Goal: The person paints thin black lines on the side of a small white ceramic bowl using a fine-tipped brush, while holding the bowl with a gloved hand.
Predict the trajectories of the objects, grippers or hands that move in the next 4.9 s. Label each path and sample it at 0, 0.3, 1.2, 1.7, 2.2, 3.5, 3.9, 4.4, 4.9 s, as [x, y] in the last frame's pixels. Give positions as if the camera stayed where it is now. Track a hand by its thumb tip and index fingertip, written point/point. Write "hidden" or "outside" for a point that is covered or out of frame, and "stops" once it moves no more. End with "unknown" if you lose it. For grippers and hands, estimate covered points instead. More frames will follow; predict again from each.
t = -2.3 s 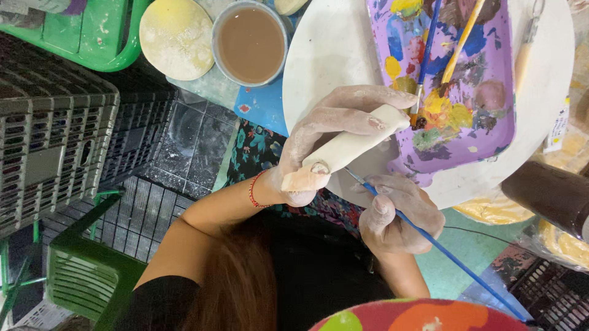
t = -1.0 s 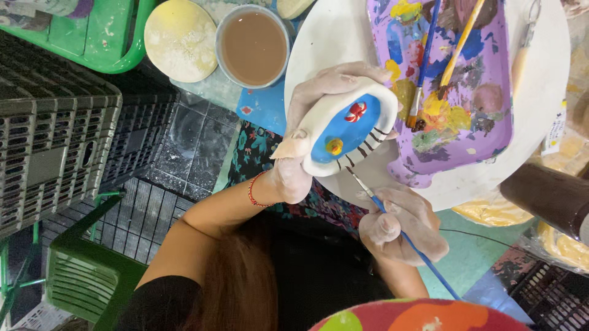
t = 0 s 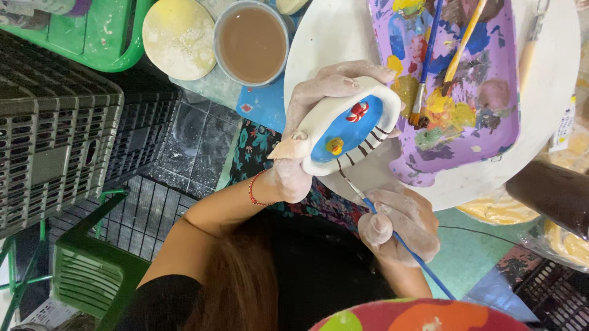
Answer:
fine-tipped blue paintbrush: [402, 243] [401, 243] [404, 240] [403, 243] [407, 239] [495, 204] [514, 232] [415, 229] [410, 230]
left hand: [280, 150]/[351, 86] [287, 139]/[352, 88] [289, 142]/[356, 88] [285, 148]/[355, 89] [283, 147]/[356, 88] [307, 139]/[360, 70] [308, 147]/[354, 75] [274, 163]/[357, 105] [281, 180]/[363, 114]
right hand: [374, 213]/[379, 205] [370, 209]/[374, 204] [375, 208]/[379, 201] [374, 210]/[375, 206] [384, 213]/[395, 204] [456, 151]/[467, 156] [477, 189]/[486, 178] [384, 203]/[388, 190] [371, 191]/[372, 185]

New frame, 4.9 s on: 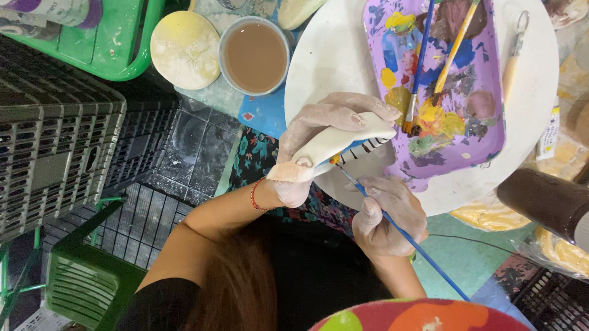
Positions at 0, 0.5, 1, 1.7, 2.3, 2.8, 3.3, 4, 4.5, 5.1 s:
left hand: [281, 185]/[358, 124] [288, 160]/[357, 124] [276, 174]/[355, 126] [281, 185]/[356, 122] [282, 179]/[357, 121] [281, 186]/[357, 122] [283, 178]/[357, 121] [287, 191]/[358, 119] [286, 189]/[356, 120] [271, 161]/[350, 106]
right hand: [366, 197]/[368, 192] [364, 195]/[365, 192] [365, 194]/[367, 193] [368, 197]/[369, 196] [363, 191]/[365, 191] [372, 204]/[375, 203] [366, 197]/[367, 194] [366, 196]/[367, 195] [368, 200]/[370, 197] [370, 208]/[374, 204]

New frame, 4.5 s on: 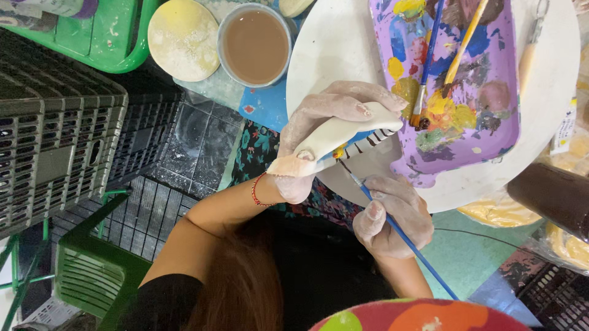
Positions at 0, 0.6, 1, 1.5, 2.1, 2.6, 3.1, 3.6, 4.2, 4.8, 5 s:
small white ceramic bowl with blue interior: [347, 137] [346, 135] [342, 129] [343, 130] [342, 130] [342, 129] [345, 129] [362, 137] [363, 137] [351, 142] [349, 146]
fine-tipped blue paintbrush: [402, 234] [402, 238] [398, 240] [399, 243] [398, 244] [398, 245] [457, 254] [533, 204] [516, 202] [441, 239] [431, 240]
left hand: [287, 186]/[362, 114] [271, 157]/[355, 98] [276, 131]/[343, 94] [263, 143]/[346, 93] [267, 139]/[344, 89] [272, 133]/[344, 87] [280, 144]/[353, 85] [328, 147]/[374, 100] [330, 145]/[375, 99] [315, 157]/[375, 122] [312, 160]/[371, 133]
right hand: [372, 197]/[374, 193] [374, 206]/[379, 201] [371, 208]/[381, 205] [375, 212]/[379, 208] [376, 212]/[379, 206] [374, 213]/[384, 209] [421, 219]/[418, 208] [479, 161]/[484, 153] [470, 151]/[476, 149] [412, 221]/[415, 200] [390, 211]/[385, 198]

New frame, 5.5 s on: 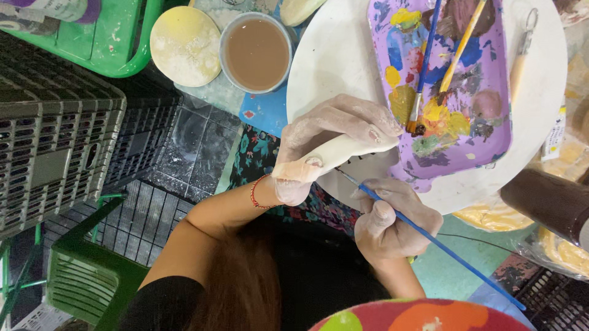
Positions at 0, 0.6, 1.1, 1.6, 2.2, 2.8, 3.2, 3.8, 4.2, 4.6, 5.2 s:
left hand: [312, 167]/[370, 140] [309, 165]/[370, 138] [317, 157]/[371, 135] [314, 157]/[369, 134] [311, 156]/[369, 134] [301, 159]/[367, 133] [296, 165]/[368, 132] [301, 163]/[368, 131] [293, 160]/[368, 129] [297, 158]/[368, 129] [298, 156]/[369, 127]
right hand: [380, 207]/[378, 190] [374, 204]/[375, 189] [382, 208]/[384, 195] [374, 204]/[374, 191] [370, 204]/[370, 198] [374, 204]/[371, 201] [375, 205]/[372, 196] [377, 203]/[367, 195] stops

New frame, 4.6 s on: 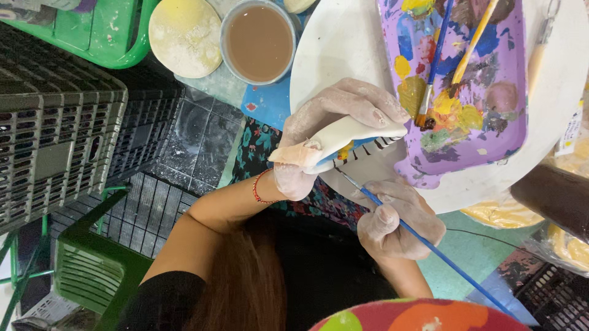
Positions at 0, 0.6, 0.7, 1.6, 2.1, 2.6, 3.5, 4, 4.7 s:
small white ceramic bowl with blue interior: [352, 142] [352, 142] [352, 142] [353, 140] [352, 133] [351, 130] [353, 132] [361, 145] [373, 156]
fine-tipped blue paintbrush: [428, 244] [425, 242] [423, 242] [416, 242] [413, 240] [405, 241] [404, 246] [448, 231] [467, 241]
left hand: [300, 155]/[376, 124] [302, 153]/[377, 123] [296, 158]/[377, 123] [287, 152]/[375, 117] [287, 125]/[365, 101] [298, 112]/[356, 96] [281, 115]/[354, 98] [340, 158]/[373, 93] [371, 175]/[389, 117]
right hand: [384, 205]/[376, 196] [380, 201]/[372, 197] [378, 201]/[373, 199] [377, 200]/[369, 198] [396, 222]/[407, 211] [388, 224]/[409, 218] [387, 224]/[409, 218] [429, 202]/[437, 188] [459, 205]/[445, 196]

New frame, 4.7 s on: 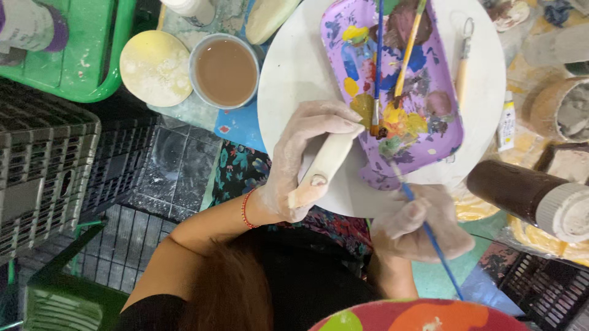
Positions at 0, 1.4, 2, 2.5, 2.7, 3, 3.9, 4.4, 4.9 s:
fine-tipped blue paintbrush: [428, 230] [428, 231] [373, 222] [373, 221] [372, 222] [373, 221] [372, 221] [370, 221] [365, 222]
left hand: [330, 178]/[342, 125] [318, 188]/[331, 118] [330, 189]/[322, 121] [330, 189]/[321, 124] [328, 190]/[322, 120] [327, 200]/[322, 122] [323, 202]/[322, 120] [316, 218]/[322, 121] [337, 192]/[323, 123]
right hand: [415, 198]/[406, 192] [405, 191]/[405, 196] [353, 175]/[355, 187] [353, 172]/[356, 185] [353, 173]/[355, 186] [352, 173]/[354, 184] [351, 173]/[354, 184] [349, 174]/[358, 188] [345, 176]/[359, 189]

